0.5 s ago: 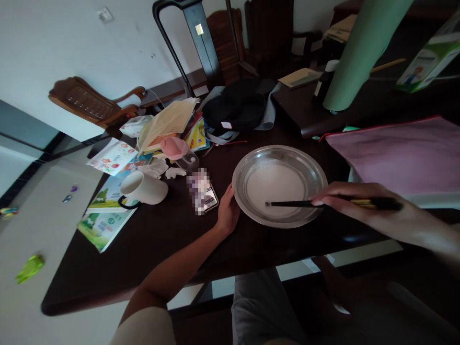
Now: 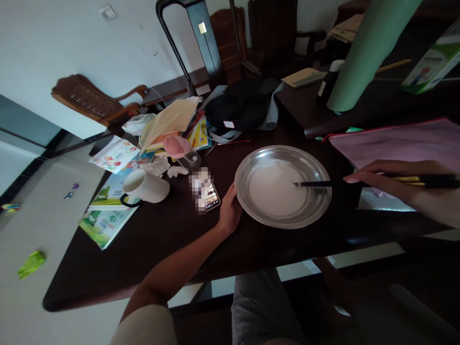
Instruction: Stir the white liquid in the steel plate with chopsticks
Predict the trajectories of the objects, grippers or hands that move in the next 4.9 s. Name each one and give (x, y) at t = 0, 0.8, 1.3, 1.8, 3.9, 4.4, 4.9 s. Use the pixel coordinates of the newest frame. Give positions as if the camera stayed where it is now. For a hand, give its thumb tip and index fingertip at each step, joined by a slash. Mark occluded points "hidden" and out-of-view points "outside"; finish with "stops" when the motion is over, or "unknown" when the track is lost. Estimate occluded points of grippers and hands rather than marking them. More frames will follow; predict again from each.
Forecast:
pair of black and gold chopsticks: (379, 181) (381, 181) (320, 189) (366, 202) (344, 187) (321, 200) (338, 201)
right hand: (356, 176)/(347, 181) (360, 176)/(352, 181) (312, 187)/(304, 188) (347, 195)/(341, 197) (331, 182)/(324, 184) (315, 197)/(305, 197) unknown

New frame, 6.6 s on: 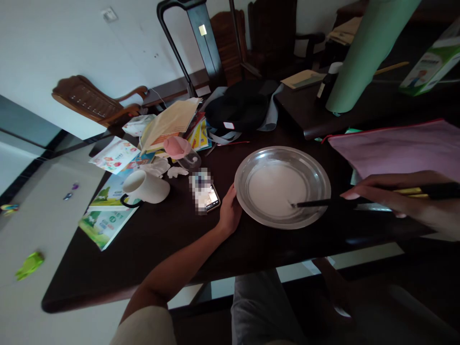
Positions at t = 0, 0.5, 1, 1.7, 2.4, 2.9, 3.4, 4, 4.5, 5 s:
pair of black and gold chopsticks: (329, 185) (325, 184) (348, 205) (361, 199) (368, 187) (313, 194) (379, 197) (347, 185) (316, 199) (377, 193)

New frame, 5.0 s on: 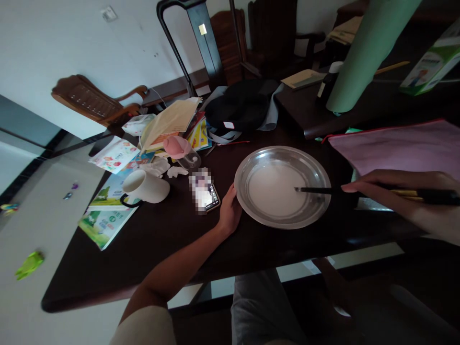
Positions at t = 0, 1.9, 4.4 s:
pair of black and gold chopsticks: (378, 193) (375, 201) (345, 201)
right hand: (352, 187)/(345, 191) (350, 196)/(343, 198) (335, 186)/(327, 196)

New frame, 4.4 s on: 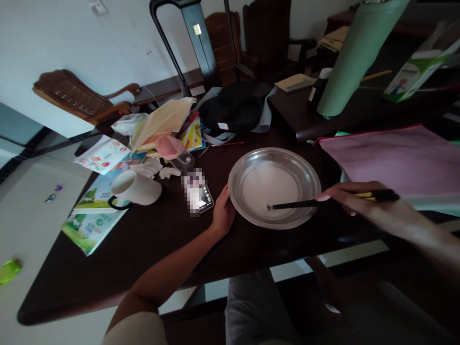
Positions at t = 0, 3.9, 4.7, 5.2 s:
pair of black and gold chopsticks: (333, 201) (367, 195) (362, 188) (308, 188)
right hand: (323, 187)/(317, 197) (346, 192)/(333, 194) (336, 184)/(329, 188) (300, 190)/(293, 190)

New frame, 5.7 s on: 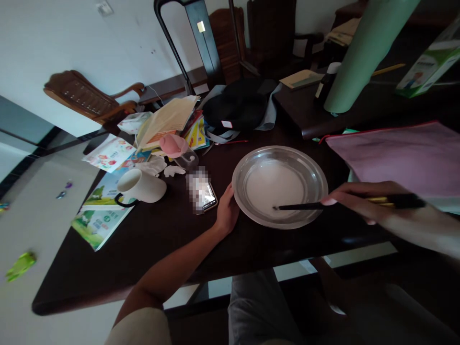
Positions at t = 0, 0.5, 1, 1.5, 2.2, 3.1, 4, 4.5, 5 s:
pair of black and gold chopsticks: (349, 204) (362, 187) (309, 194) (334, 194) (377, 193) hidden (376, 193) (320, 186) (344, 204)
right hand: (331, 194)/(325, 199) (337, 180)/(331, 184) (304, 192)/(296, 195) unknown

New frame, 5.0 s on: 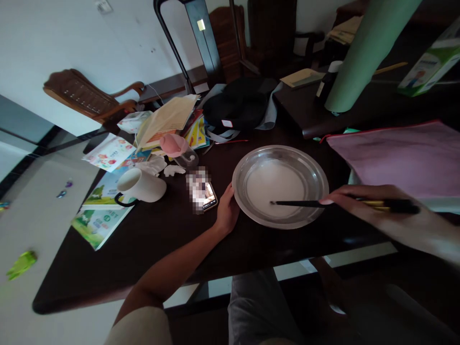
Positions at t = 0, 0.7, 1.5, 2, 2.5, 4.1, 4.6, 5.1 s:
pair of black and gold chopsticks: (345, 204) (374, 200) (372, 201) (327, 181) hidden (379, 202) (307, 195) (370, 206)
right hand: (331, 198)/(324, 200) (350, 190)/(348, 199) (347, 189)/(339, 200) (318, 179)/(313, 184) unknown

